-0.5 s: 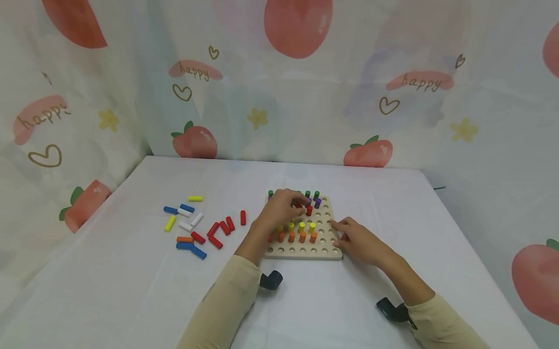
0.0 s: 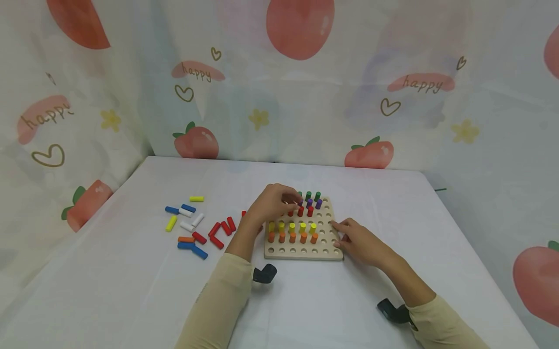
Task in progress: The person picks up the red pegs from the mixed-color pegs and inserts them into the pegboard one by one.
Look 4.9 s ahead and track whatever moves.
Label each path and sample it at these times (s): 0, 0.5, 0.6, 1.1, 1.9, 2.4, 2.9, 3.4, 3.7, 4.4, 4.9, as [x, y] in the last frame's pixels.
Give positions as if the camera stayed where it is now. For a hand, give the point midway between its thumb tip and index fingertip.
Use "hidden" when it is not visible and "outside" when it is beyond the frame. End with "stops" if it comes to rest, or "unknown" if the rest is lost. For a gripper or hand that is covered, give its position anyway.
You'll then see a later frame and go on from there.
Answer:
left hand: [310, 203] [297, 198] [295, 197] [281, 196] [264, 200] [260, 206] stops

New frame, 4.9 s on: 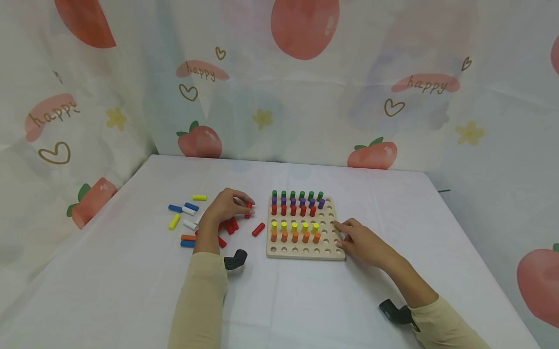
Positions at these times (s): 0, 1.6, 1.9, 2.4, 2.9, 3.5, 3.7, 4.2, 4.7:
red cylindrical peg: [250, 208] [254, 195] [260, 189] [267, 186] [280, 188] [289, 189] [294, 190] [309, 198] [317, 201]
left hand: [264, 207] [267, 197] [274, 191] [280, 187] [292, 190] [302, 191] [307, 192] [321, 199] [329, 203]

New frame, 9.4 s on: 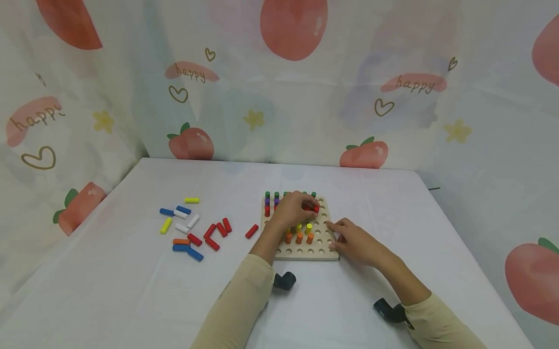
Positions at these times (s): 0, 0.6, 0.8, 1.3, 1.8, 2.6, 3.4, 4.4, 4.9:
left hand: [328, 211] [328, 211] [328, 211] [327, 210] [323, 209] [300, 207] [265, 216] [223, 225] [221, 228]

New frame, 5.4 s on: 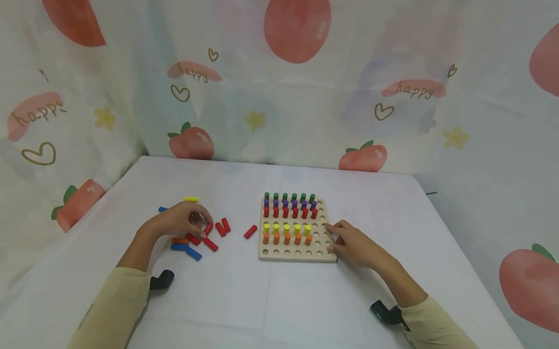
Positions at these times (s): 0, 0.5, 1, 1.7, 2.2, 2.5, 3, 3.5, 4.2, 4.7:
red cylindrical peg: [208, 229] [204, 224] [205, 223] [205, 221] [207, 218] [211, 214] [223, 211] [235, 209] [248, 207] [254, 209]
left hand: [219, 230] [218, 228] [218, 225] [218, 225] [220, 221] [223, 218] [235, 214] [248, 212] [261, 211] [268, 213]

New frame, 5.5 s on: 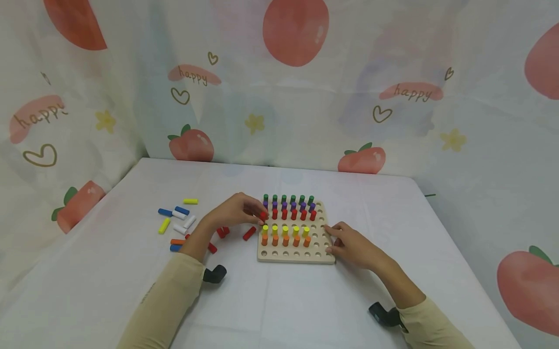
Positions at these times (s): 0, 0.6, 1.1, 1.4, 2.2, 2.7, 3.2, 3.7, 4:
left hand: [275, 219] [277, 221] [277, 221] [277, 221] [277, 220] [274, 219] [269, 219] [264, 225] [264, 229]

